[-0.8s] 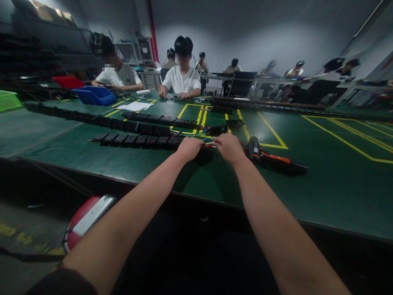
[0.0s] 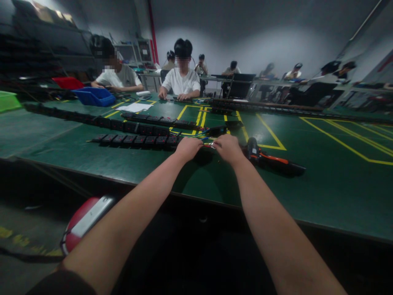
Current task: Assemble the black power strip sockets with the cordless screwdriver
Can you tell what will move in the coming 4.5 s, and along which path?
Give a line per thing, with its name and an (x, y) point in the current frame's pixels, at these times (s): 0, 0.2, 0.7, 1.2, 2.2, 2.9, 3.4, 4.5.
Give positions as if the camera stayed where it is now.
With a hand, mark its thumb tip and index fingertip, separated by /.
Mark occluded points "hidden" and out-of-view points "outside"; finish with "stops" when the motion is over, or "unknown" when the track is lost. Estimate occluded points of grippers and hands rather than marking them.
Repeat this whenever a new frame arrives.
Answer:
right hand: (213, 144)/(212, 144) (214, 142)/(212, 141) (214, 143)/(213, 144) (214, 140)/(212, 139) (215, 140)/(213, 139) (214, 140)/(213, 139) (213, 141)/(212, 142) (213, 155)/(212, 155)

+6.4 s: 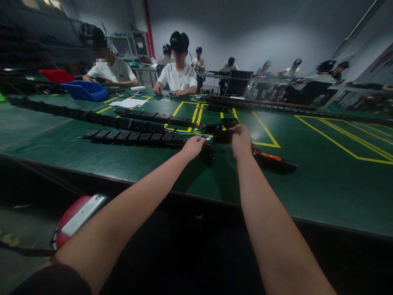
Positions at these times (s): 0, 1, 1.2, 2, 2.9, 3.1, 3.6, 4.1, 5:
black plastic end housing: (223, 137) (224, 138) (224, 137) (217, 138) stops
left hand: (203, 139)/(205, 144) (204, 140)/(207, 140) (204, 141)/(207, 142) (205, 146)/(207, 138) (210, 149)/(208, 136) (209, 149)/(209, 132) (211, 149)/(211, 130) (212, 150)/(213, 135) (213, 150)/(214, 133)
right hand: (234, 136)/(231, 129) (233, 136)/(233, 130) (231, 136)/(231, 130) (224, 133)/(226, 130) (222, 129)/(224, 131) stops

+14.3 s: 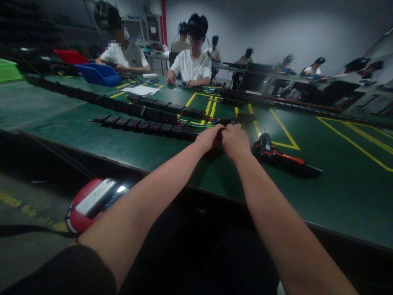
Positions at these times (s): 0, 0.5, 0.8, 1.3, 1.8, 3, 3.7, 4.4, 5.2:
right hand: (226, 134)/(221, 133) (225, 134)/(221, 136) (226, 135)/(221, 134) (228, 132)/(226, 133) (228, 134)/(225, 134) (225, 134)/(221, 133) (237, 130)/(233, 127) (235, 131)/(234, 128) (230, 134)/(228, 134)

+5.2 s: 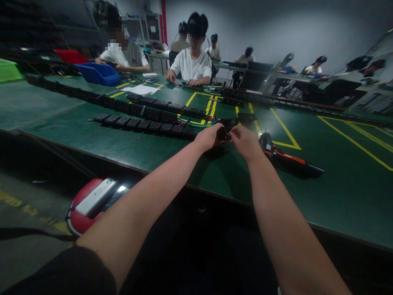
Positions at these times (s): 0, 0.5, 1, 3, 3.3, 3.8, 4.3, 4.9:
right hand: (231, 134)/(229, 133) (226, 133)/(223, 134) (223, 135)/(220, 134) (224, 142)/(221, 141) (225, 141)/(222, 139) (224, 141)/(221, 140) (225, 141)/(221, 138) (242, 134)/(235, 130)

